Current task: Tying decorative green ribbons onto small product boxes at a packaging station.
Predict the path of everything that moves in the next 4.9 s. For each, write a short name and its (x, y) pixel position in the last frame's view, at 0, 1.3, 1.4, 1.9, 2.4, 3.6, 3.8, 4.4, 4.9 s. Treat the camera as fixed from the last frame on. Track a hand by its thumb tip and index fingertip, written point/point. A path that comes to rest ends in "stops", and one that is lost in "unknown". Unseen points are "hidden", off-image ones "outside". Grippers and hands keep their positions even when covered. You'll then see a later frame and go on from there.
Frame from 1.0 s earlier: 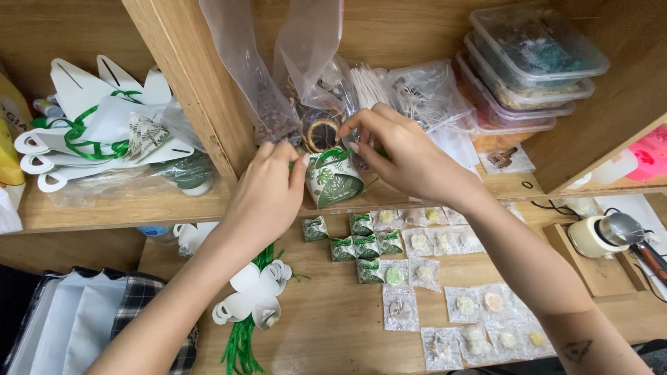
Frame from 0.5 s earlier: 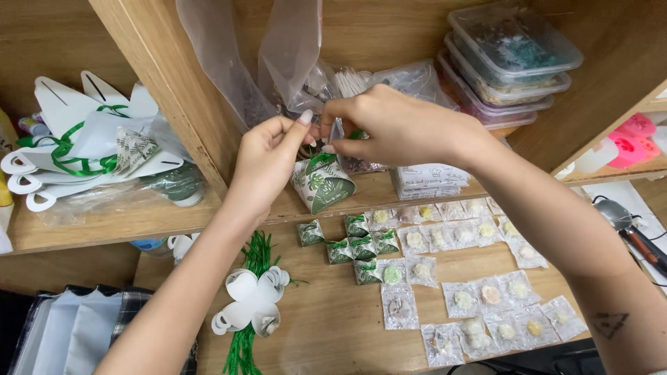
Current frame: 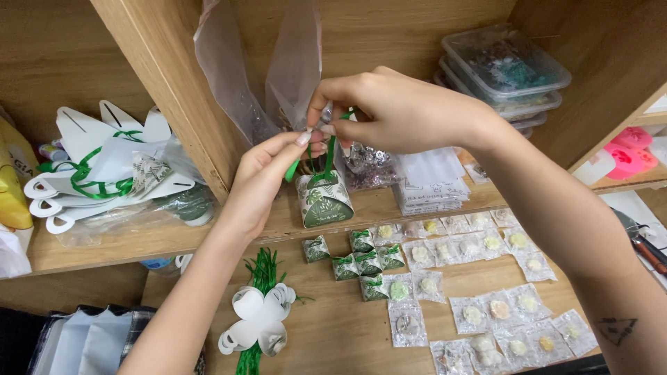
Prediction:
green satin ribbon: (326, 161) (302, 153) (315, 147) (324, 166) (320, 174) (320, 166) (319, 169) (319, 175) (317, 175)
left hand: (303, 141)/(320, 140) (316, 156)/(325, 150) (314, 152)/(324, 148) (325, 162)/(330, 151) (313, 156)/(324, 144) (293, 170)/(287, 166) (293, 170)/(287, 166) (286, 173)/(281, 177) (281, 183)/(275, 178)
right hand: (336, 127)/(315, 123) (340, 144)/(337, 135) (345, 132)/(347, 128) (355, 183)/(345, 153) (332, 164)/(319, 149) (371, 165)/(366, 158) (374, 170)/(368, 164) (380, 173)/(374, 167) (382, 167)/(375, 162)

